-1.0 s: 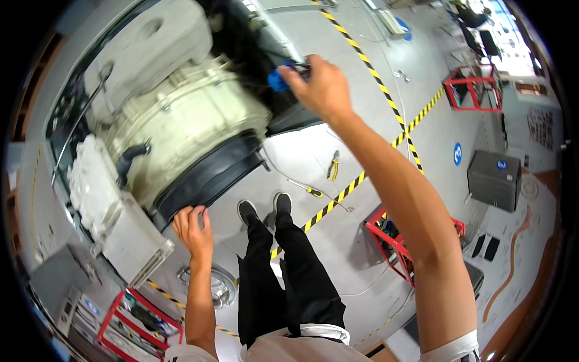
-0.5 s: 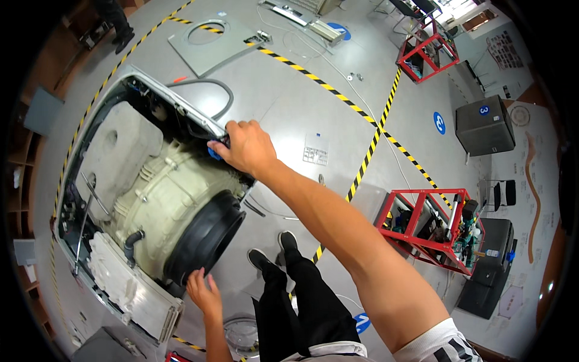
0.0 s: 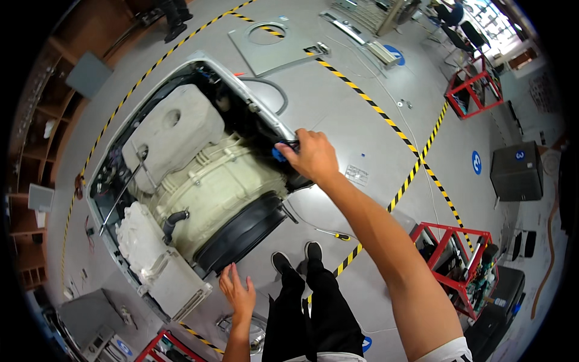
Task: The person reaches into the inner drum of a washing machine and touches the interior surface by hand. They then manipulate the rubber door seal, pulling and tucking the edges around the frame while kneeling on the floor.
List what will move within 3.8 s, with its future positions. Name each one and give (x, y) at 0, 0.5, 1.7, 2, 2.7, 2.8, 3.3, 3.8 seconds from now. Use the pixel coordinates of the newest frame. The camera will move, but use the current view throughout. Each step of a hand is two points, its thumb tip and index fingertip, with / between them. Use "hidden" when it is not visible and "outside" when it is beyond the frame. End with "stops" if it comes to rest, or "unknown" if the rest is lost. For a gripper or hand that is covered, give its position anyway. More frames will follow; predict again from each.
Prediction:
left hand: (248, 279)/(233, 264) (252, 278)/(227, 268) (185, 222)/(176, 213) (185, 229)/(181, 221) (310, 142)/(302, 124) (309, 131)/(297, 119) (277, 132)/(264, 136) (237, 128)/(227, 123)
right hand: (280, 147)/(301, 144) (285, 143)/(307, 138) (283, 142)/(306, 138) (282, 145)/(306, 143) (279, 148)/(292, 138) (277, 146)/(285, 135) (360, 226)/(365, 222) (350, 225)/(355, 223)

